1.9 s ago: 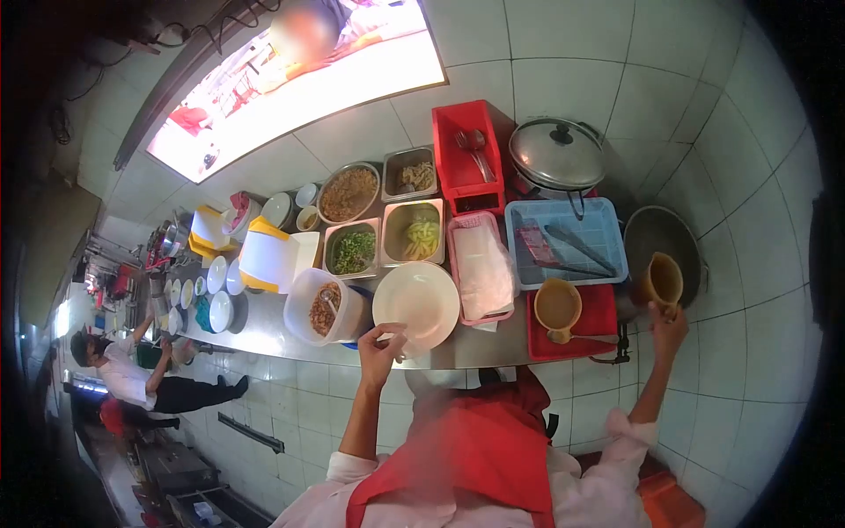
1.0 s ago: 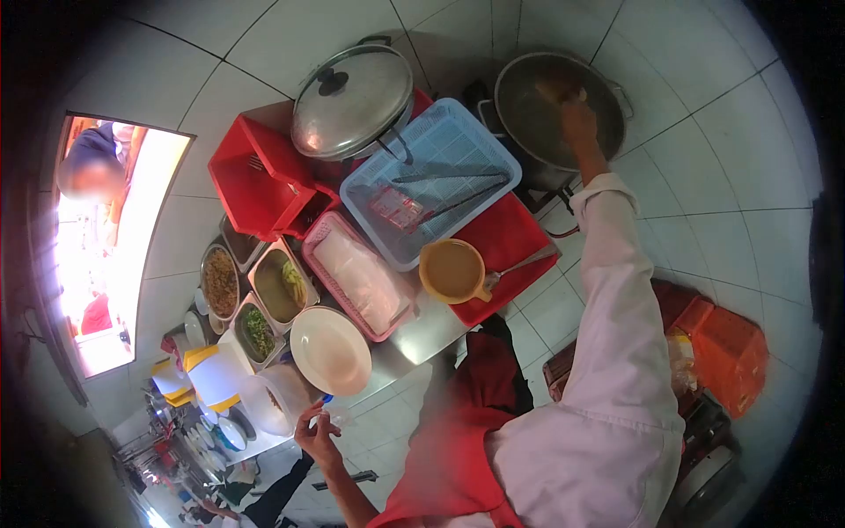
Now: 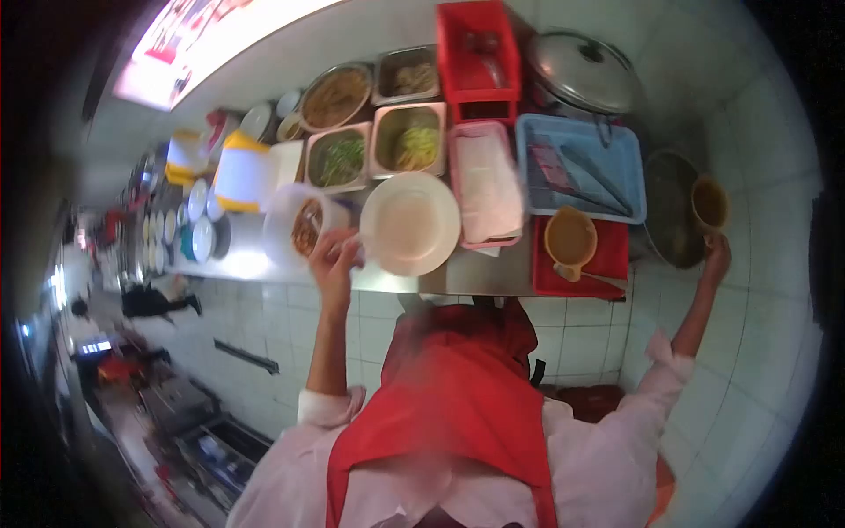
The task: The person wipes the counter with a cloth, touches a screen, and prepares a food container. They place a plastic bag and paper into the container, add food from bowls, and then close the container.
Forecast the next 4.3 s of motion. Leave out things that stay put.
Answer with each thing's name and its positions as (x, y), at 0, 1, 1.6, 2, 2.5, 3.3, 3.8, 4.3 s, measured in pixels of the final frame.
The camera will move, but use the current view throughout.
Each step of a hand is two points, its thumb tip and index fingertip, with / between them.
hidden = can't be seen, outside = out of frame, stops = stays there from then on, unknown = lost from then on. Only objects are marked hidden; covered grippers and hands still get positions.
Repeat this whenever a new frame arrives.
orange plastic mug: (709, 206) (379, 258) (386, 245) (381, 240) (368, 246) (360, 256) (389, 252) (382, 255)
small clear plastic bag: (370, 248) (401, 244) (409, 241) (406, 243) (402, 248) (397, 251) (399, 240) (397, 239)
left hand: (354, 236)/(354, 231) (399, 208)/(403, 208) (407, 201)/(414, 203) (404, 199)/(412, 202) (396, 203)/(405, 207) (370, 192)/(392, 208) (380, 199)/(381, 226) (391, 202)/(390, 196)
right hand: (712, 227)/(708, 227) (456, 219)/(472, 213) (454, 207)/(469, 196) (446, 202)/(463, 192) (434, 208)/(451, 198) (421, 218)/(435, 204) (451, 218)/(466, 213) (443, 216)/(460, 208)

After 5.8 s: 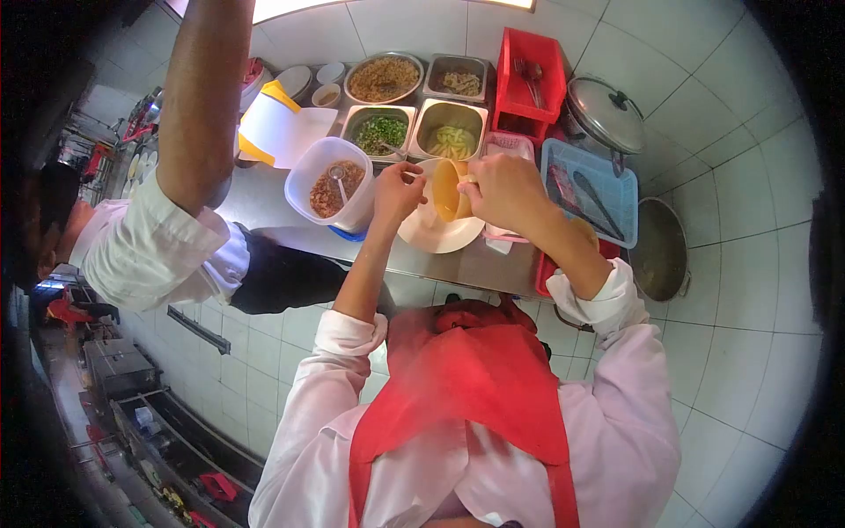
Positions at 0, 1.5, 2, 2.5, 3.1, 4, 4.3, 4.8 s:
orange plastic mug: (450, 190) (614, 264) stops
right hand: (465, 186)/(481, 177) (616, 283)/(607, 284) (444, 209)/(448, 207) (440, 189)/(448, 194) (448, 201)/(455, 203) (407, 202)/(409, 193) (404, 198)/(406, 188) (420, 200)/(425, 176)

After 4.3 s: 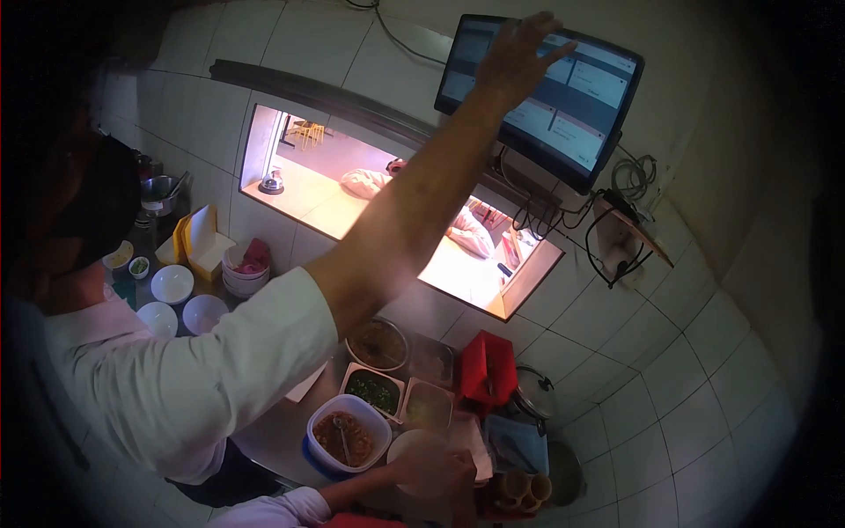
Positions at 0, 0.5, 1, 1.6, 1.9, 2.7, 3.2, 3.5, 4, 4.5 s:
left hand: (545, 51)/(552, 21) (433, 458)/(437, 458) (445, 459)/(448, 455) (444, 463)/(456, 452) (449, 463)/(451, 451) (442, 476)/(446, 456) (426, 458)/(432, 449) (427, 460)/(434, 453) (431, 469)/(440, 452) (440, 467)/(450, 457)
right hand: (432, 461)/(435, 455) (446, 464)/(450, 449) (439, 456)/(444, 450) (448, 450)/(443, 447) (457, 441)/(443, 457) (443, 447)/(431, 457) (436, 442)/(444, 439) (431, 452)/(436, 453) (438, 451)/(443, 451) (444, 454)/(448, 450)

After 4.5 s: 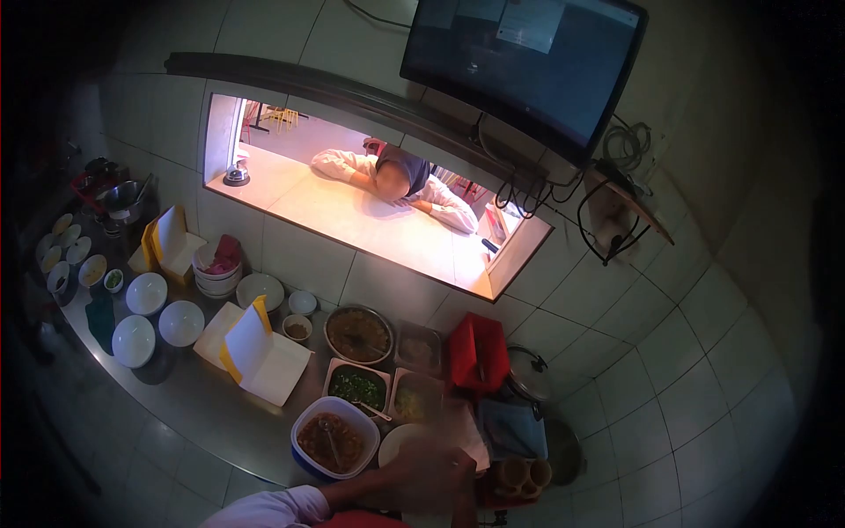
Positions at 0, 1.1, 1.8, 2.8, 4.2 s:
right hand: (437, 452)/(441, 447) (441, 451)/(442, 444) (458, 448)/(458, 449) (448, 449)/(448, 454) (450, 459)/(450, 456)

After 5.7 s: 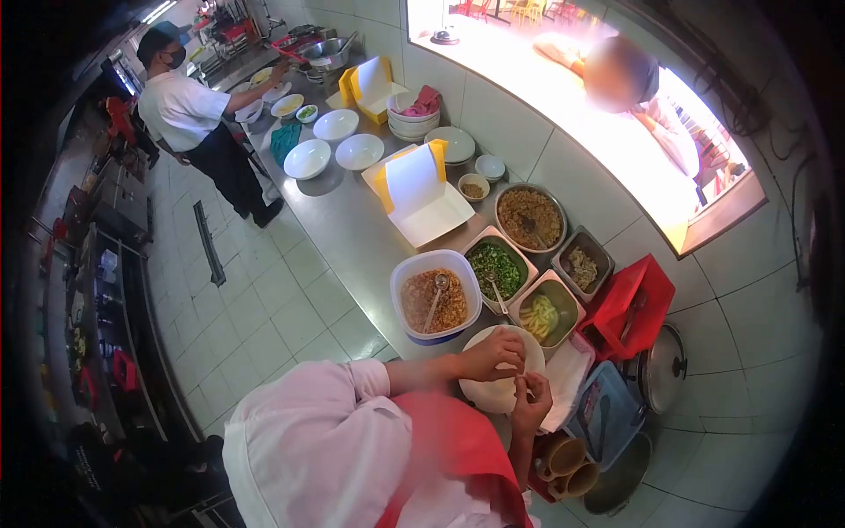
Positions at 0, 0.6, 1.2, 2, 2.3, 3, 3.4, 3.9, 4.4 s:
left hand: (516, 370)/(517, 369) (510, 377)/(513, 375) (508, 382)/(510, 377) (502, 377)/(501, 372) (495, 380)/(493, 375) (507, 383)/(503, 377) (509, 380)/(506, 376) (505, 384)/(504, 381) (504, 386)/(497, 380)
right hand: (522, 374)/(523, 373) (517, 376)/(520, 377) (516, 378)/(515, 378) (510, 377)/(509, 380) (503, 381)/(503, 383) (518, 380)/(516, 382) (514, 381)/(514, 378) (513, 382)/(514, 383) (509, 386)/(509, 387)

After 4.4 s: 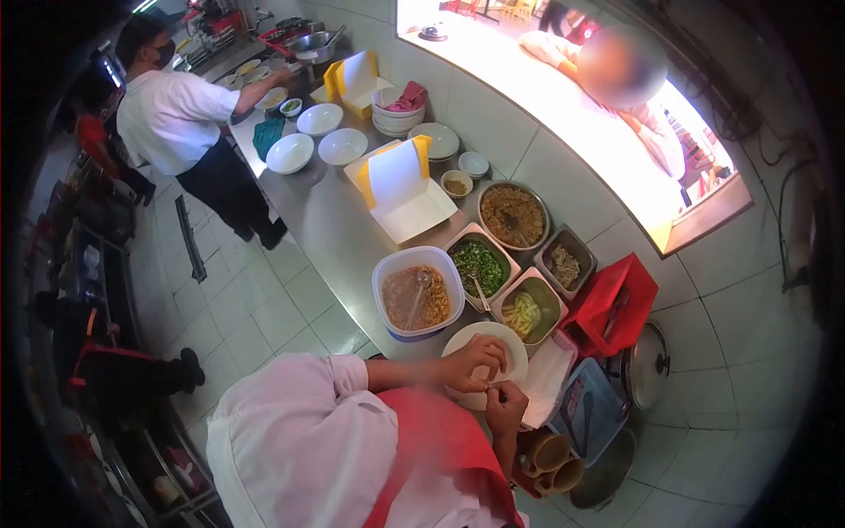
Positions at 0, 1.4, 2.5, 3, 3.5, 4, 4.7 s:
small clear plastic bag: (485, 381) (487, 381) (486, 381) (490, 368) (479, 353) (484, 362) (484, 362)
clear plastic sheet: hidden hidden hidden hidden (539, 396) (558, 425) (448, 241)
left hand: (487, 383)/(480, 377) (482, 391)/(477, 385) (483, 392)/(480, 382) (494, 387)/(503, 375) (484, 338)/(486, 333) (555, 383)/(573, 362) (428, 226)/(415, 224)
right hand: (493, 383)/(493, 384) (478, 390)/(481, 396) (487, 388)/(483, 401) (493, 380)/(482, 392) (555, 406)/(561, 410) (572, 407)/(570, 403) (495, 227)/(498, 224)

